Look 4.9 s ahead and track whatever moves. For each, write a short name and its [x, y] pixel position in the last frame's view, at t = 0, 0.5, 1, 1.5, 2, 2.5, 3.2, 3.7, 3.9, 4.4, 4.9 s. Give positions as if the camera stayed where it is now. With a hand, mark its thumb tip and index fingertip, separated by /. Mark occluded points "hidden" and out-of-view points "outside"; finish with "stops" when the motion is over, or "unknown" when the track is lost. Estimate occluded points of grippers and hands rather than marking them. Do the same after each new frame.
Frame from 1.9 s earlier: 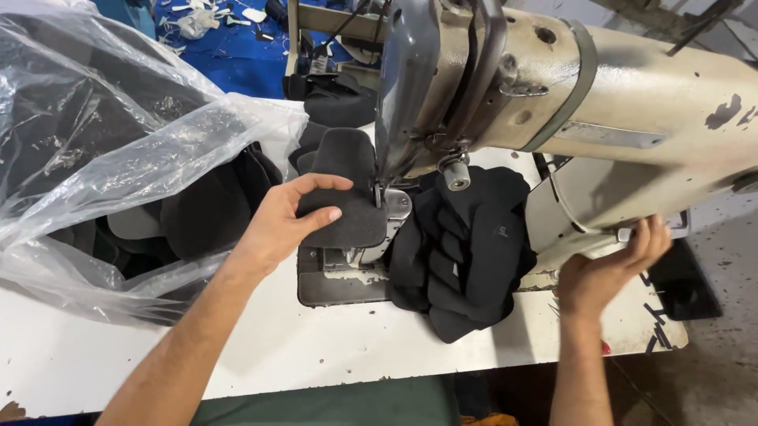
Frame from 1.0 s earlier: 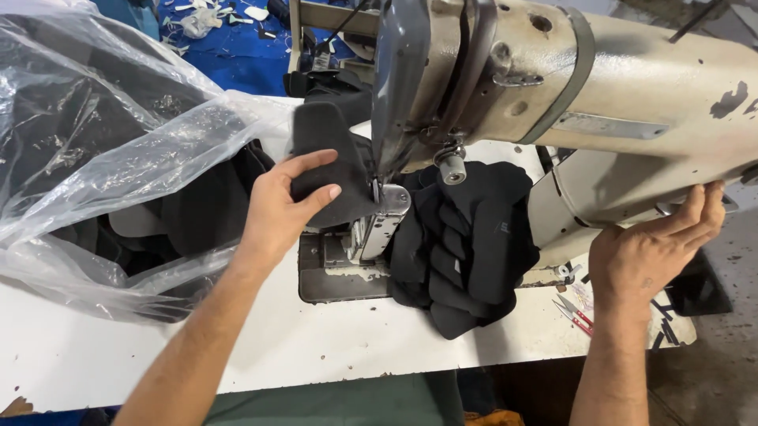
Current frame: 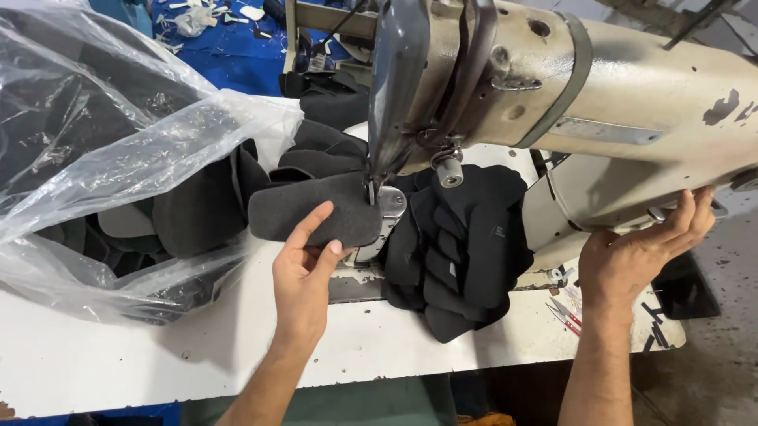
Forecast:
dark grey foam shoe tongue: [314, 209] [302, 194] [321, 243] [336, 233] [338, 218] [347, 158] [329, 170] stops
chain of stitched black shoe tongues: [328, 136] [328, 136] [328, 136] [328, 136] [328, 136] [328, 136] [318, 139] [323, 110] [330, 112] stops
left hand: [342, 244]/[331, 205] [339, 237]/[319, 192] [376, 323]/[331, 255] [402, 308]/[359, 248] [409, 299]/[368, 238] [345, 222]/[325, 178] [334, 112]/[315, 83] outside outside [277, 344]/[270, 326] [282, 347]/[272, 329]
right hand: [617, 223]/[683, 197] [622, 232]/[682, 197] [601, 215]/[671, 193] [618, 230]/[671, 189] [602, 212]/[661, 204] [407, 370]/[390, 357] [344, 337]/[336, 330] [344, 353]/[340, 355] [337, 354]/[328, 352] [337, 376]/[333, 377] [338, 373]/[336, 379]

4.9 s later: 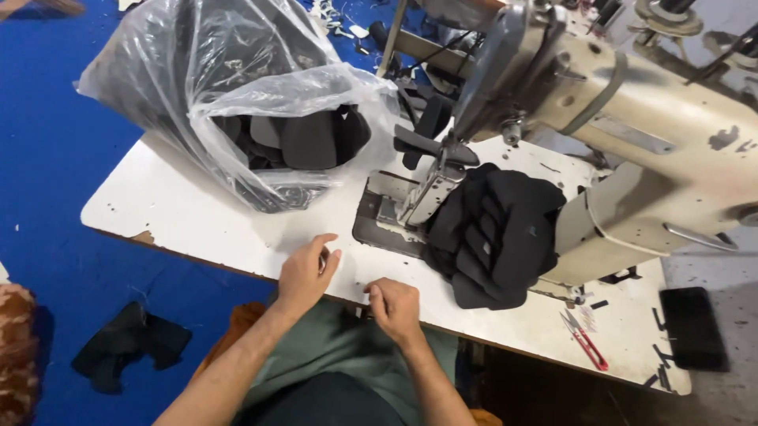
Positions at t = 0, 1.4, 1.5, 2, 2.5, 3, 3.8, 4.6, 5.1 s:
dark grey foam shoe tongue: [309, 141] [267, 119] [267, 125] [280, 180] [357, 231] [368, 244] [377, 230] [408, 147] [409, 144]
black fabric tongue piece: [521, 243] [521, 243] [521, 243] [511, 240] [384, 247] [382, 260] [382, 241] hidden hidden
left hand: [337, 250]/[334, 235] [259, 136]/[246, 116] [255, 142]/[242, 125] [267, 197]/[269, 183] [342, 241]/[345, 223] [360, 253]/[366, 239] [363, 243]/[368, 232] [396, 167]/[407, 147] [397, 165]/[411, 145]
right hand: [373, 284]/[369, 290] [508, 226]/[518, 182] [506, 232]/[513, 184] [509, 262]/[539, 241] [383, 265]/[381, 256] [393, 266]/[385, 256] [397, 243]/[392, 235] [474, 178]/[493, 152] [609, 237]/[659, 217]

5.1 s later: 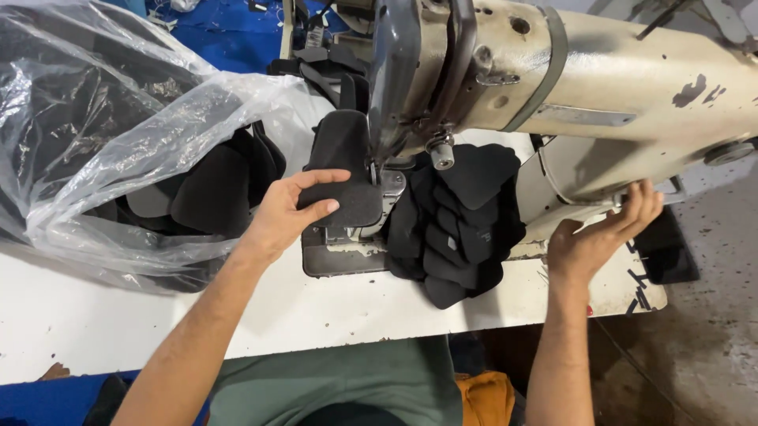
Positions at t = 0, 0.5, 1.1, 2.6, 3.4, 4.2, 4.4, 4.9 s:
dark grey foam shoe tongue: [343, 172] [330, 150] [320, 209] [324, 212] [347, 189] [320, 165] stops
dark grey foam shoe tongue: [213, 193] [213, 193] [213, 193] [213, 193] [213, 193] [213, 193] [213, 193] [195, 207]
black fabric tongue piece: [478, 175] [478, 175] [478, 175] [478, 175] [478, 175] [476, 187] [483, 171] [485, 259]
left hand: [336, 209]/[345, 178] [337, 187]/[338, 153] [350, 236]/[339, 200] [392, 274]/[339, 212] [426, 245]/[373, 196] [322, 290]/[305, 253] [264, 279]/[247, 248] [192, 240]/[170, 222]
right hand: [585, 210]/[636, 185] [604, 205]/[665, 174] [596, 200]/[661, 167] [584, 188]/[660, 170] [583, 200]/[640, 178] [446, 182]/[445, 151] [448, 186]/[446, 161] [483, 300]/[501, 278]

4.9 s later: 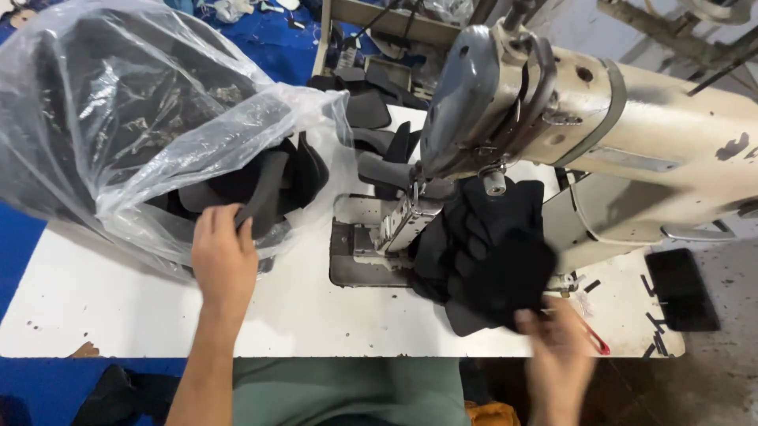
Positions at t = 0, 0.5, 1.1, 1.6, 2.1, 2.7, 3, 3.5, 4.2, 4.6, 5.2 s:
dark grey foam shoe tongue: [263, 193] [367, 285] [371, 286] [375, 287] [385, 212] [390, 177] [392, 178] [391, 172] [390, 164] [374, 161] [371, 213]
black fabric tongue piece: [512, 278] [393, 288] [383, 289] [385, 289] hidden hidden hidden hidden hidden hidden hidden
left hand: [255, 224]/[240, 204] [359, 312]/[364, 295] [366, 310]/[370, 294] [366, 312]/[365, 291] [389, 243]/[391, 205] [382, 212]/[393, 184] [385, 210]/[395, 184] [386, 209]/[395, 180] [384, 195]/[396, 162] [389, 199]/[385, 168] [394, 242]/[387, 208]
right hand: [520, 314]/[538, 295] [396, 309]/[391, 296] [395, 304]/[387, 292] [397, 305]/[390, 290] [417, 223]/[437, 184] [521, 227]/[542, 198] [628, 237]/[700, 211] [603, 242]/[664, 223] [639, 238]/[702, 213] [642, 236]/[706, 209] [635, 239]/[700, 214]

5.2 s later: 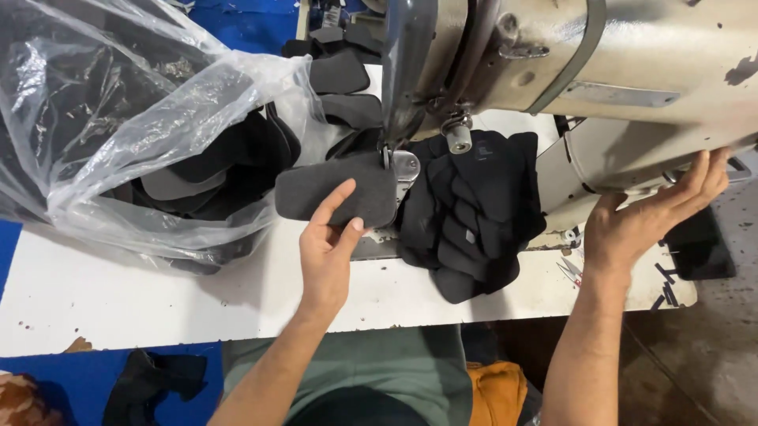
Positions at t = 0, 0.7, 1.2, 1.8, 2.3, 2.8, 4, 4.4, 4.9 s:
dark grey foam shoe tongue: [336, 193] [326, 147] [348, 208] [350, 185] [346, 137] stops
light grey foam shoe tongue: [180, 182] [180, 182] [180, 182] [180, 182] [180, 182] [180, 182] [343, 268] stops
black fabric tongue piece: [500, 169] [500, 169] [500, 169] [500, 169] [500, 169] [484, 175] [365, 275] [356, 275] [356, 273]
left hand: [363, 222]/[353, 186] [361, 187]/[346, 146] [402, 280]/[359, 214] [425, 251]/[382, 194] [372, 198]/[343, 150] [288, 245]/[279, 219] [331, 301]/[328, 281] [333, 304]/[328, 285] [324, 307]/[320, 283]
right hand: [630, 193]/[701, 159] [627, 198]/[697, 155] [624, 186]/[703, 158] [630, 199]/[702, 158] [596, 197]/[612, 161] [459, 173]/[472, 164] [373, 291]/[368, 273] [375, 287]/[366, 276] [373, 284]/[367, 280]

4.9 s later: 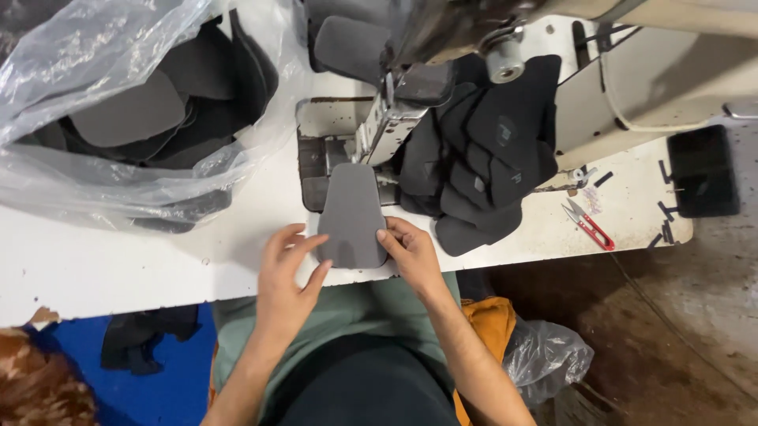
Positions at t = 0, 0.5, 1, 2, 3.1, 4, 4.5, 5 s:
light grey foam shoe tongue: [353, 217] [358, 160] [354, 96] [351, 80] [329, 127] [318, 75] [347, 150] [352, 129]
left hand: [331, 262]/[326, 236] [363, 218]/[369, 175] [352, 151]/[360, 99] [348, 132]/[360, 85] [374, 177]/[360, 126] [369, 125]/[349, 72] [412, 229]/[372, 168] [437, 210]/[392, 145]
right hand: [381, 233]/[374, 228] [400, 178]/[398, 149] [404, 123]/[446, 69] [690, 124]/outside [683, 115]/outside [692, 131]/outside [677, 110]/outside [685, 145]/outside

